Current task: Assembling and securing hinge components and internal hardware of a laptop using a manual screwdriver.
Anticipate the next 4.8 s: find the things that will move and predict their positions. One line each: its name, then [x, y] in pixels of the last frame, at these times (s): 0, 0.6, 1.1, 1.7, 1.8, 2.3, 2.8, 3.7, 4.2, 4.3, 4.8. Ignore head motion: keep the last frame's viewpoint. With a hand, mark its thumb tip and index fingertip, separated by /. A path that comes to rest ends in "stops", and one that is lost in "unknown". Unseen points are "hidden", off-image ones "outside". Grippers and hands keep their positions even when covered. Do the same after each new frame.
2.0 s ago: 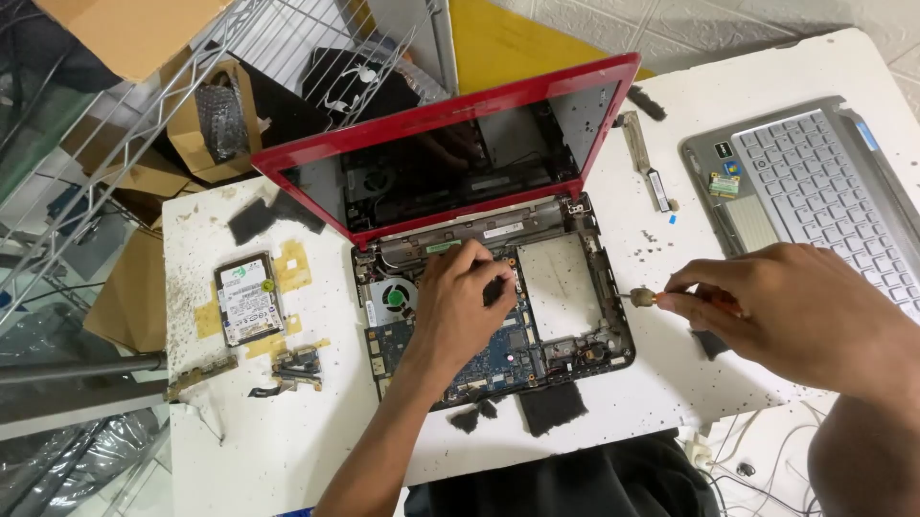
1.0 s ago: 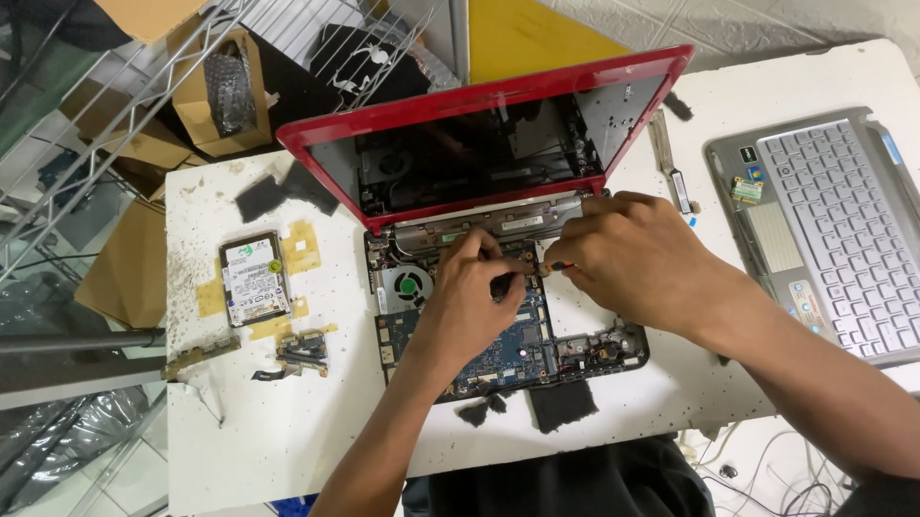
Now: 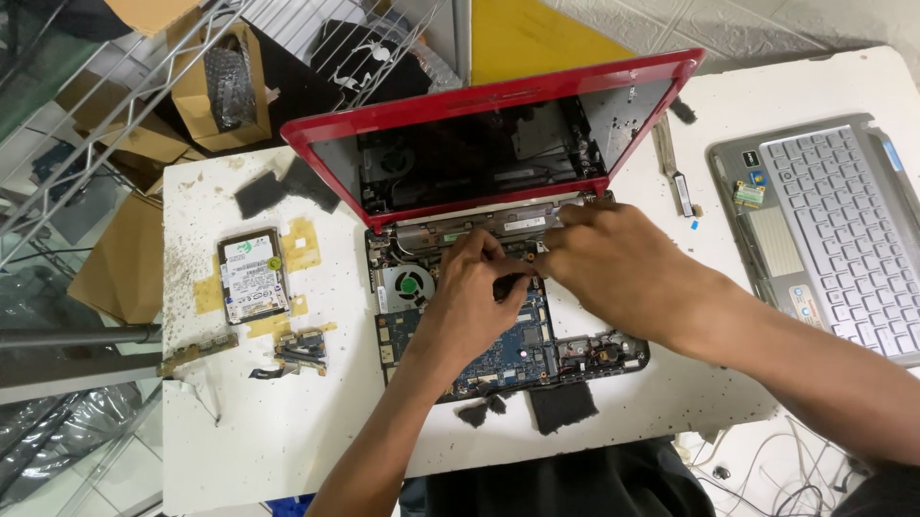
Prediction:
left hand: [521, 280]/[525, 279] [512, 279]/[509, 292] [512, 281]/[511, 295] [508, 281]/[523, 279] stops
right hand: [578, 273]/[566, 273] [556, 259]/[549, 267] [562, 267]/[566, 285] [577, 266]/[583, 277] [577, 269]/[581, 278] [573, 273]/[569, 275] [585, 280]/[582, 281] [568, 279]/[556, 263] [589, 266]/[583, 273] [566, 261]/[539, 264] [590, 254]/[554, 261]

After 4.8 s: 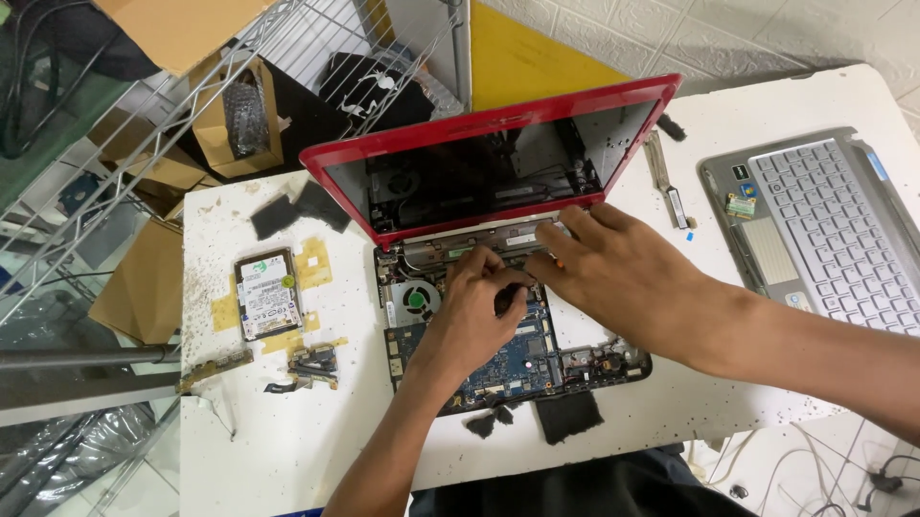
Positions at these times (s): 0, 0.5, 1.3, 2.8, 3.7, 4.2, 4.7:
orange and black screwdriver: hidden [665, 267] [831, 305] [796, 360] [712, 374] [718, 384] [709, 386]
left hand: [520, 289]/[525, 290] [575, 310]/[573, 273] [650, 255]/[664, 256] [703, 321]/[698, 320] [625, 329]/[637, 326] [621, 329]/[632, 331] [632, 340]/[638, 342]
right hand: [590, 261]/[556, 269] [673, 285]/[661, 262] [814, 310]/[813, 288] [780, 370]/[778, 347] [709, 376]/[711, 362] [728, 390]/[731, 370] [716, 395]/[720, 375]

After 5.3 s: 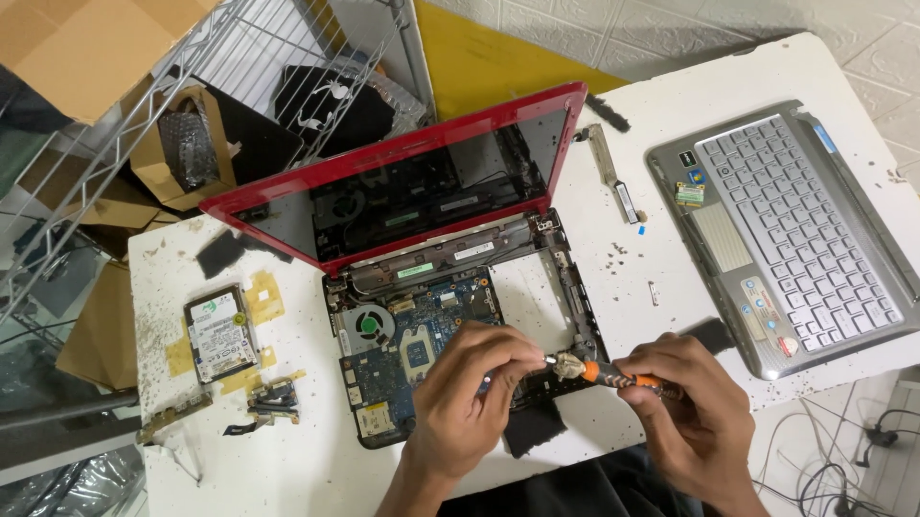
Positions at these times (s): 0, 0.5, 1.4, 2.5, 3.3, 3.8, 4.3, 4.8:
orange and black screwdriver: [632, 379] [652, 321] [522, 278] [485, 292] hidden hidden hidden hidden
left hand: [537, 364]/[533, 351] [464, 333]/[468, 318] [448, 315]/[467, 324] [471, 314]/[477, 312] [470, 305]/[465, 315] [470, 307]/[468, 312] [471, 308]/[464, 315] [470, 303]/[462, 323]
right hand: [623, 388]/[621, 363] [639, 329]/[654, 315] [527, 292]/[522, 278] [486, 313]/[479, 293] [492, 290]/[485, 298] [482, 298]/[486, 298] [503, 291]/[490, 296] [506, 295]/[499, 300]

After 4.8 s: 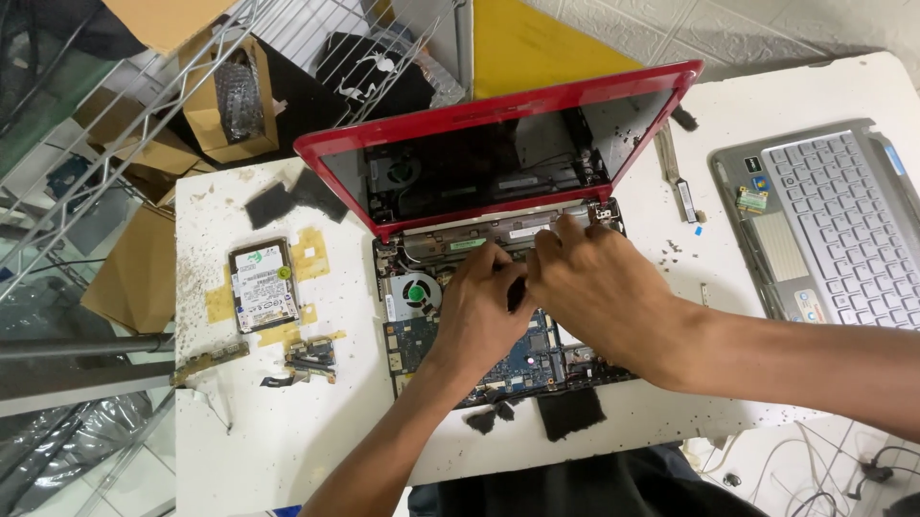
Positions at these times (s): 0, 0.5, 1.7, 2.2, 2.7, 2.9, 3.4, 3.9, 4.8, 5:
orange and black screwdriver: hidden hidden hidden hidden hidden hidden [584, 270] [651, 289] [784, 316] [837, 339]
left hand: [531, 278]/[519, 297] [521, 284]/[510, 303] [521, 285]/[510, 303] [523, 282]/[511, 302] [523, 284]/[514, 300] [525, 281]/[518, 299] [534, 288]/[532, 287] [541, 288]/[531, 283] [523, 269]/[534, 256] [525, 272]/[532, 259]
right hand: [579, 270]/[570, 276] [573, 272]/[553, 282] [563, 263]/[563, 272] [565, 271]/[556, 283] [562, 273]/[554, 287] [555, 267]/[545, 278] [590, 273]/[604, 277] [624, 303]/[630, 304] [790, 342]/[770, 327] [803, 347]/[818, 359]

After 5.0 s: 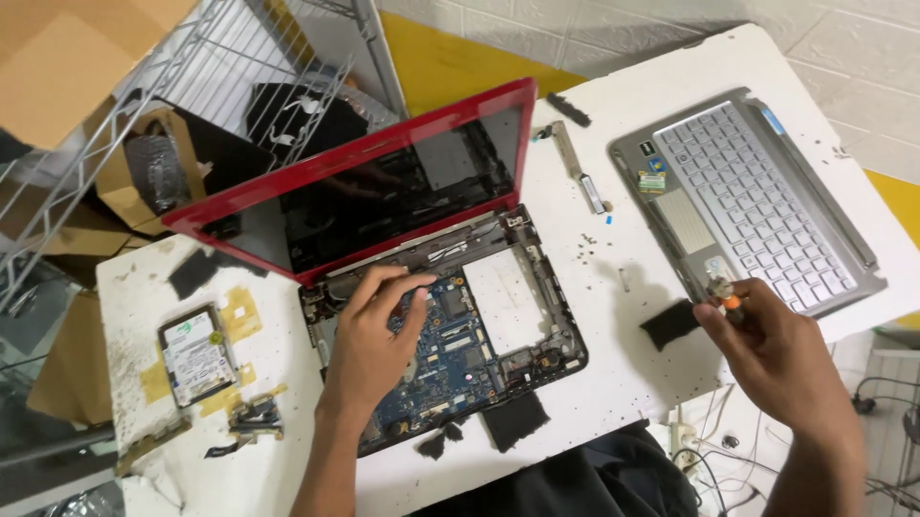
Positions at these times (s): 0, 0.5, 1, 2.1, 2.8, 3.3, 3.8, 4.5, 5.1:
orange and black screwdriver: [732, 303] [712, 303] [694, 275] [489, 264] [486, 265] [486, 280] [490, 309] [493, 322] [514, 323]
small green wireless card: [653, 181] [653, 181] [653, 181] [464, 296] [459, 300] [454, 301] [455, 301] stops
left hand: [425, 297]/[435, 281] [440, 302]/[453, 286] [433, 306]/[445, 289] [413, 302]/[417, 301] [428, 314]/[422, 305] [453, 310]/[438, 294] [451, 312]/[436, 287] [448, 304]/[437, 306] [439, 300]/[440, 291]
right hand: [703, 317]/[721, 324] [692, 310]/[690, 328] [649, 276]/[672, 308] [465, 289]/[459, 278] [456, 300]/[456, 288] [454, 294]/[472, 302] [471, 307]/[485, 326] [478, 327]/[469, 320] [476, 342]/[481, 314]

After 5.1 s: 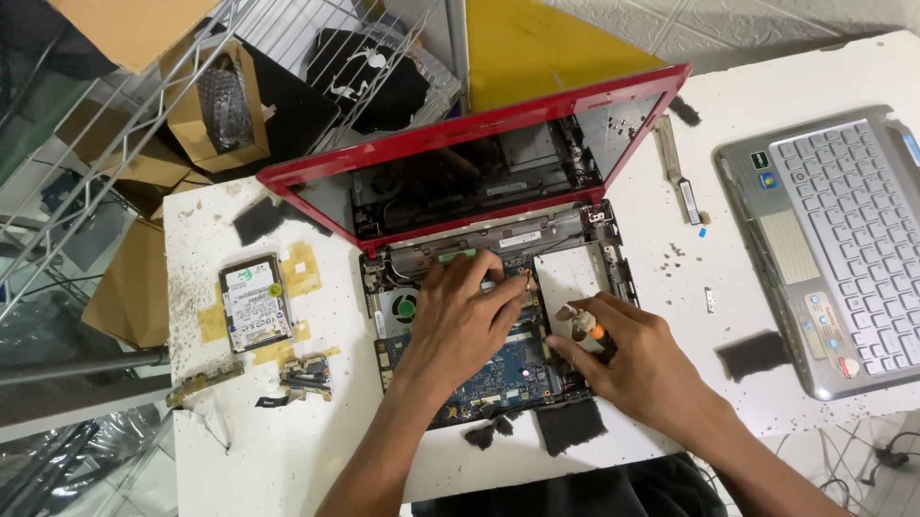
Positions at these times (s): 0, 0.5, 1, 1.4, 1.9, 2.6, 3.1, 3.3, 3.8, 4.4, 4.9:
orange and black screwdriver: [598, 333] [629, 310] [594, 313] [617, 306] [594, 293] [607, 302] [625, 312] [638, 303] [630, 285] [575, 286] [593, 284]
left hand: [514, 293]/[517, 284] [535, 295]/[517, 295] [524, 295]/[518, 297] [527, 293]/[520, 287] [528, 296]/[527, 282] [523, 288]/[522, 280] stops
right hand: [554, 346]/[561, 316] [626, 319]/[607, 330] [578, 316]/[584, 354] [597, 311]/[585, 283] [594, 306]/[590, 288] [599, 312]/[600, 280] [609, 322]/[611, 305] [618, 311]/[642, 290] [610, 288]/[608, 284] [555, 293]/[557, 285] [567, 281]/[573, 278]

